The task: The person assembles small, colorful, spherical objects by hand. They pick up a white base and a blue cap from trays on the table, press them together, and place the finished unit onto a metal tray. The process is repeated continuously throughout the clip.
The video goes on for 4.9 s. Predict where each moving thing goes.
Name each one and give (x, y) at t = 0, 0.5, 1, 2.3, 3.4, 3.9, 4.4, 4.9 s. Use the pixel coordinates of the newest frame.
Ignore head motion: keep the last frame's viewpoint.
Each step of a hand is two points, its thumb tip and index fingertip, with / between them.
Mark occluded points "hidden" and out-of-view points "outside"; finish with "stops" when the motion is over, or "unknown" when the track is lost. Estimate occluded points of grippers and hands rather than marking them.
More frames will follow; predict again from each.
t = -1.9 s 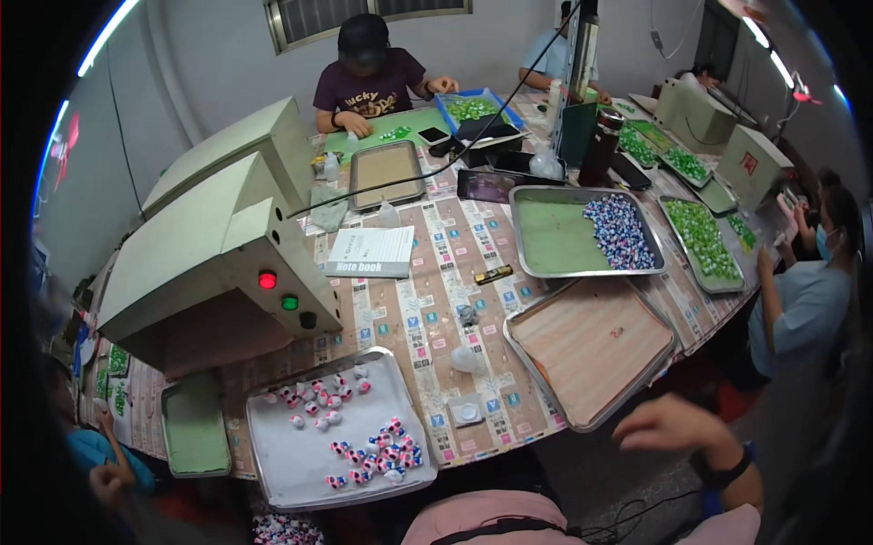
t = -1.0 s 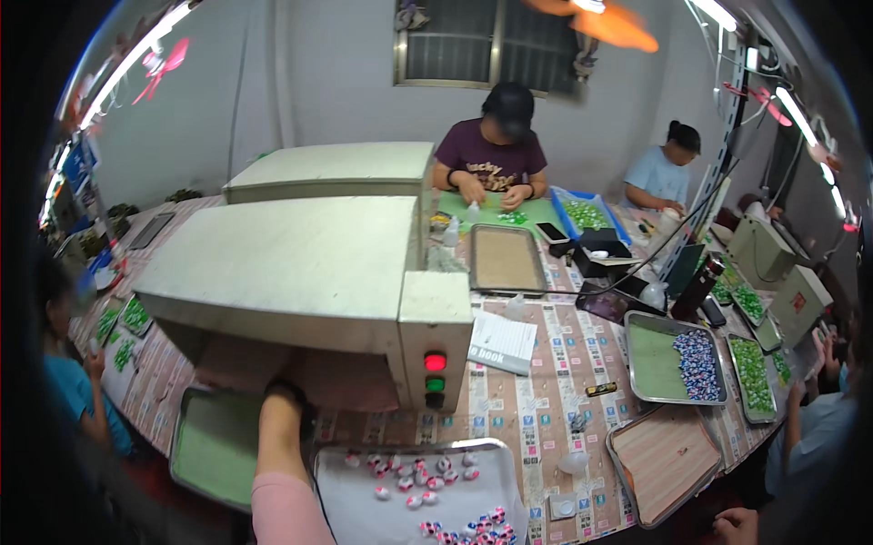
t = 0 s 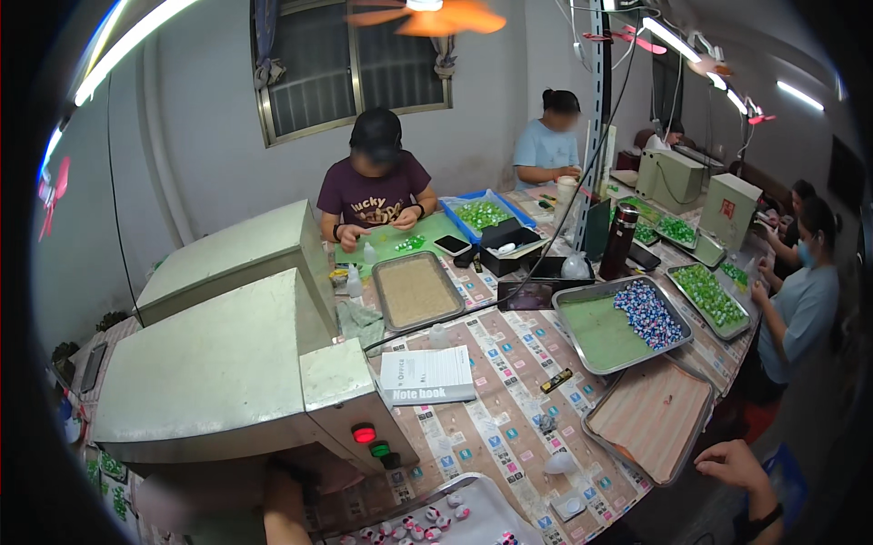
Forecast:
handful of blue toy parts: hidden hidden hidden (496, 530) (641, 429) (662, 427) (655, 437) (655, 437)
handful of blue toy parts: hidden hidden hidden hidden (626, 322) (624, 324) (627, 320) (637, 366)
right hand: (701, 468)/(699, 462) (692, 479)/(690, 472) (685, 482)/(684, 476) (682, 426)/(679, 417) (621, 337)/(618, 319) (618, 335)/(616, 319) (622, 323)/(621, 317) (629, 369)/(629, 362)

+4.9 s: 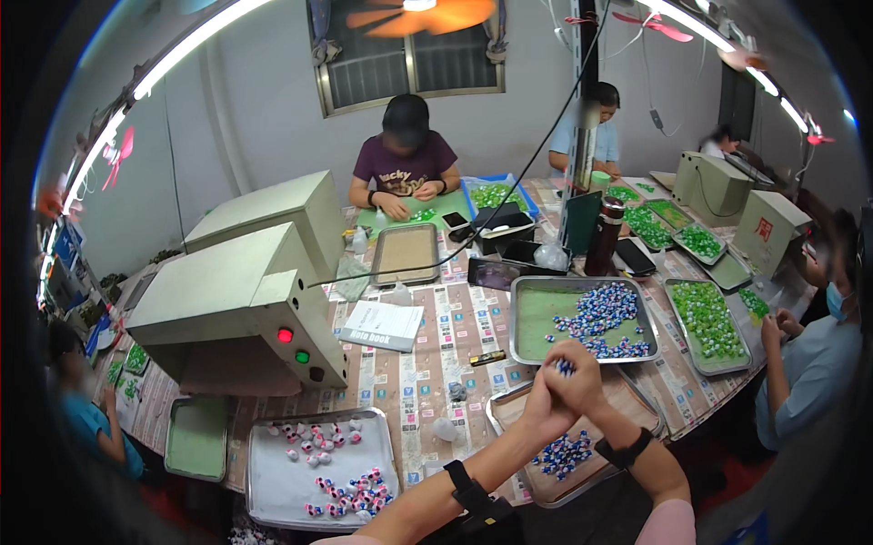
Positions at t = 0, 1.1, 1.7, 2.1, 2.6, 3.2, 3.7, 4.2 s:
handful of blue toy parts: (563, 368) (261, 435) (259, 359) (290, 352) hidden hidden hidden hidden
left hand: (549, 366)/(576, 366) (255, 411)/(260, 401) (254, 344)/(258, 342) (272, 338)/(279, 333) (271, 349)/(280, 345) (261, 366)/(268, 358) (239, 433)/(242, 423) (240, 464)/(243, 454)
right hand: (548, 368)/(550, 360) (387, 478)/(389, 477) (497, 496)/(505, 492) (500, 495)/(505, 493) (496, 494)/(500, 491) (608, 381)/(625, 357) (557, 350)/(587, 315) (572, 327)/(574, 321)

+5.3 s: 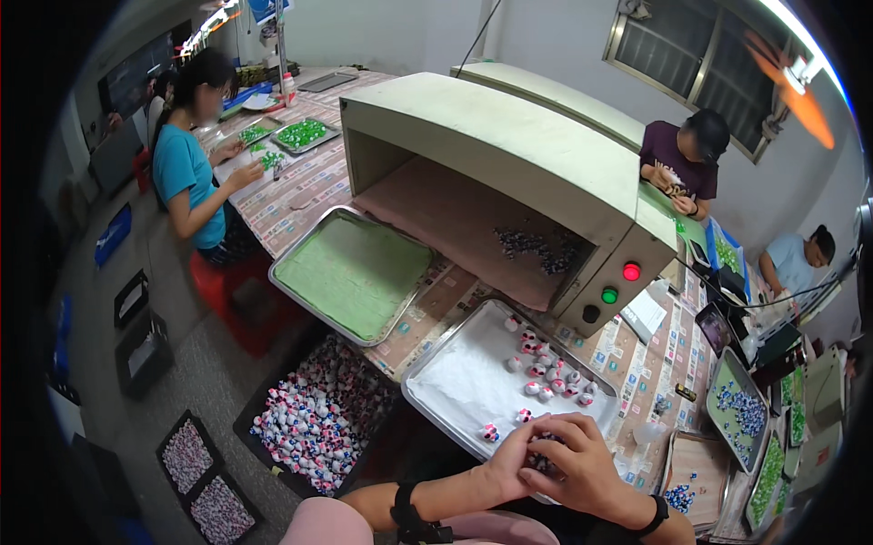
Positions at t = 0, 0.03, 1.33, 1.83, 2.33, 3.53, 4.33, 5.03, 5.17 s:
handful of blue toy parts: (542, 456) (539, 456) (522, 243) hidden hidden hidden hidden hidden hidden
white and pink toy head: hidden hidden hidden hidden (525, 377) (516, 409) (587, 493) (594, 490) (594, 491)
small blue toy part: hidden hidden hidden hidden (663, 511) (630, 495) (619, 471) (611, 492) (606, 493)
left hand: (548, 419)/(562, 425) (544, 415)/(559, 421) (527, 270)/(528, 261) (511, 399)/(526, 375) (514, 392)/(527, 383) (505, 406)/(522, 401) (582, 487)/(595, 486) (593, 496)/(597, 484) (594, 498)/(597, 485)
right hand: (533, 471)/(537, 451) (531, 468)/(534, 448) (596, 509)/(602, 505) (631, 510)/(638, 506) (659, 522)/(667, 515) (631, 499)/(630, 489) (618, 477)/(623, 471) (613, 498)/(618, 490) (606, 501)/(613, 493)

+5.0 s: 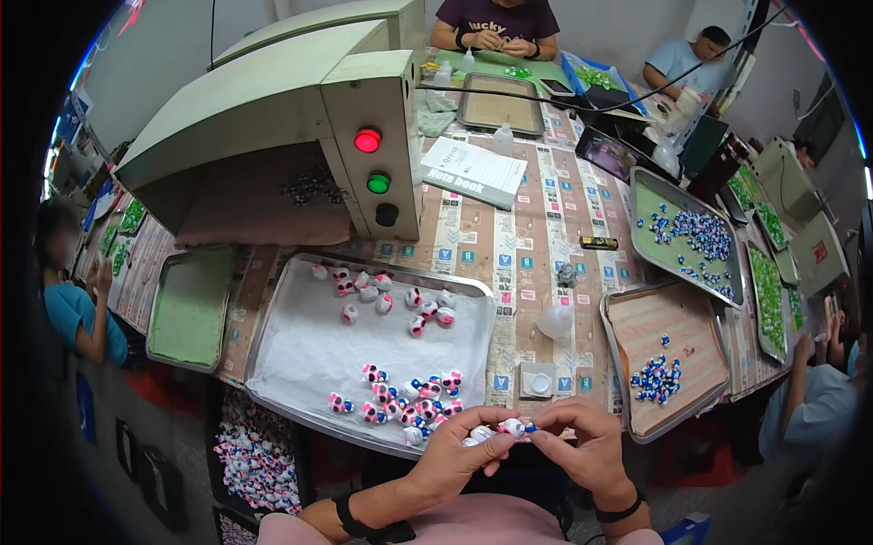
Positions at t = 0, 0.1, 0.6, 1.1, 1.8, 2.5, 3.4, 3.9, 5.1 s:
white and pink toy head: (511, 428) (510, 429) (481, 436) (342, 392) (336, 402) stops
white and pink toy head: (480, 433) (480, 435) (447, 435) (456, 430) (467, 425) (485, 422) (504, 436) (380, 382) (319, 354)
white and pink toy head: (469, 443) (469, 443) (429, 439) hidden hidden hidden (463, 444) hidden (463, 408)
small blue toy part: (529, 428) (525, 430) (497, 442) (357, 394) (346, 406) stops
small blue toy part: hidden hidden hidden (628, 387) (567, 391) (545, 383) (516, 438) (393, 383) (330, 352)
left hand: (507, 439)/(514, 416) (510, 441)/(514, 419) (475, 447)/(478, 427) (344, 401)/(341, 378) (458, 416)/(478, 404) (477, 424)/(493, 407) (500, 441)/(507, 424) (382, 392)/(383, 376) (451, 409)/(475, 394)
right hand: (536, 434)/(538, 422) (530, 439)/(533, 427) (534, 446)/(529, 428) (634, 392)/(633, 382) (568, 400)/(567, 385) (550, 389)/(550, 380) (523, 445)/(524, 431) (609, 383)/(609, 364) (569, 415)/(565, 399)

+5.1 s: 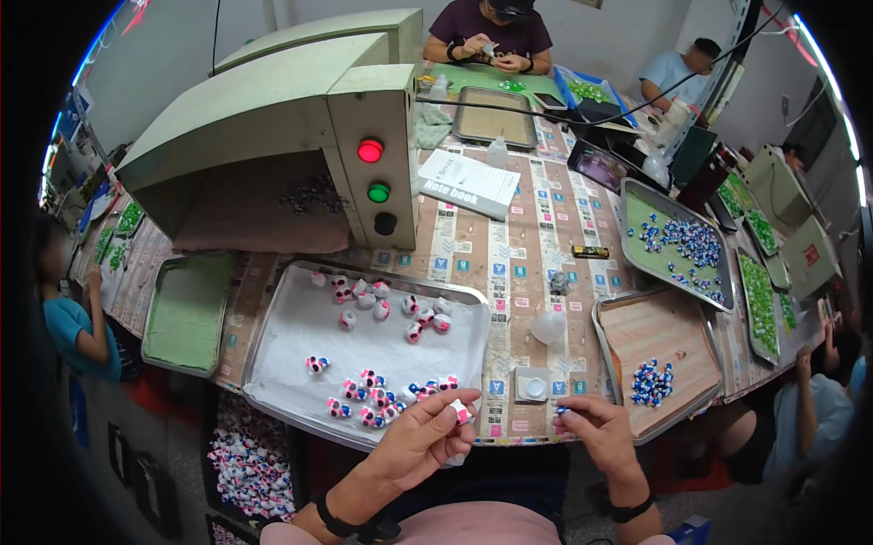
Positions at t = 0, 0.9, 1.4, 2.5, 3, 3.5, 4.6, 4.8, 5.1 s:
white and pink toy head: (460, 413) (486, 430) (505, 431) (324, 370) (318, 364) (311, 358) stops
white and pink toy head: hidden hidden hidden hidden hidden hidden (331, 370) (435, 405) (472, 421)
handful of white toy heads: hidden hidden hidden hidden (333, 288) (332, 286) (331, 403) (424, 440) (454, 452)
small blue toy part: (561, 411) (541, 386) (522, 429) (339, 370) hidden hidden hidden (318, 351) (318, 351)
left hand: (449, 412)/(472, 398) (479, 430)/(496, 414) (497, 433)/(509, 418) (334, 371)/(331, 358) (358, 320)/(346, 279) (339, 303)/(339, 276) (313, 357)/(344, 369) (416, 399)/(450, 396) (461, 415)/(490, 405)
right hand: (565, 419)/(560, 404) (547, 392)/(545, 381) (528, 435)/(529, 419) (577, 419)/(575, 411) (589, 425)/(587, 415) (623, 408)/(623, 398) (644, 390)/(646, 378) (655, 390)/(655, 379) (657, 386)/(658, 375)

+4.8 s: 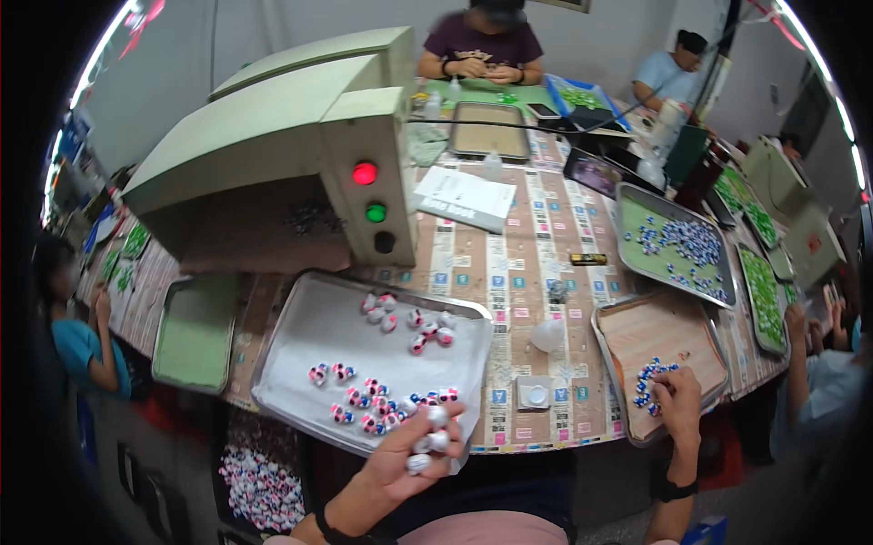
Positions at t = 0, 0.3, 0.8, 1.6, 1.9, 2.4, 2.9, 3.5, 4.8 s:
white and pink toy head: (436, 416) (474, 430) (487, 451) (502, 448) (501, 449) (501, 444) (507, 448) (440, 425) hidden
handful of white toy heads: (427, 450) (457, 461) (466, 476) (475, 482) (466, 485) (466, 474) (466, 465) (400, 442) (461, 462)
small blue toy part: hidden hidden (651, 385) (563, 412) (545, 394) (537, 405) (521, 448) (459, 425) hidden
left hand: (417, 410)/(452, 407) (462, 424)/(492, 413) (476, 446)/(500, 431) (494, 452)/(509, 433) (494, 457)/(509, 435) (496, 455)/(506, 431) (501, 460)/(510, 434) (437, 437)/(443, 412) (469, 445)/(488, 426)
right hand: (659, 389)/(658, 379) (661, 385)/(661, 374) (649, 394)/(650, 379) (566, 417)/(563, 405) (548, 400)/(548, 389) (543, 414)/(542, 400) (524, 453)/(522, 437) (528, 456)/(527, 432) (642, 402)/(644, 393)

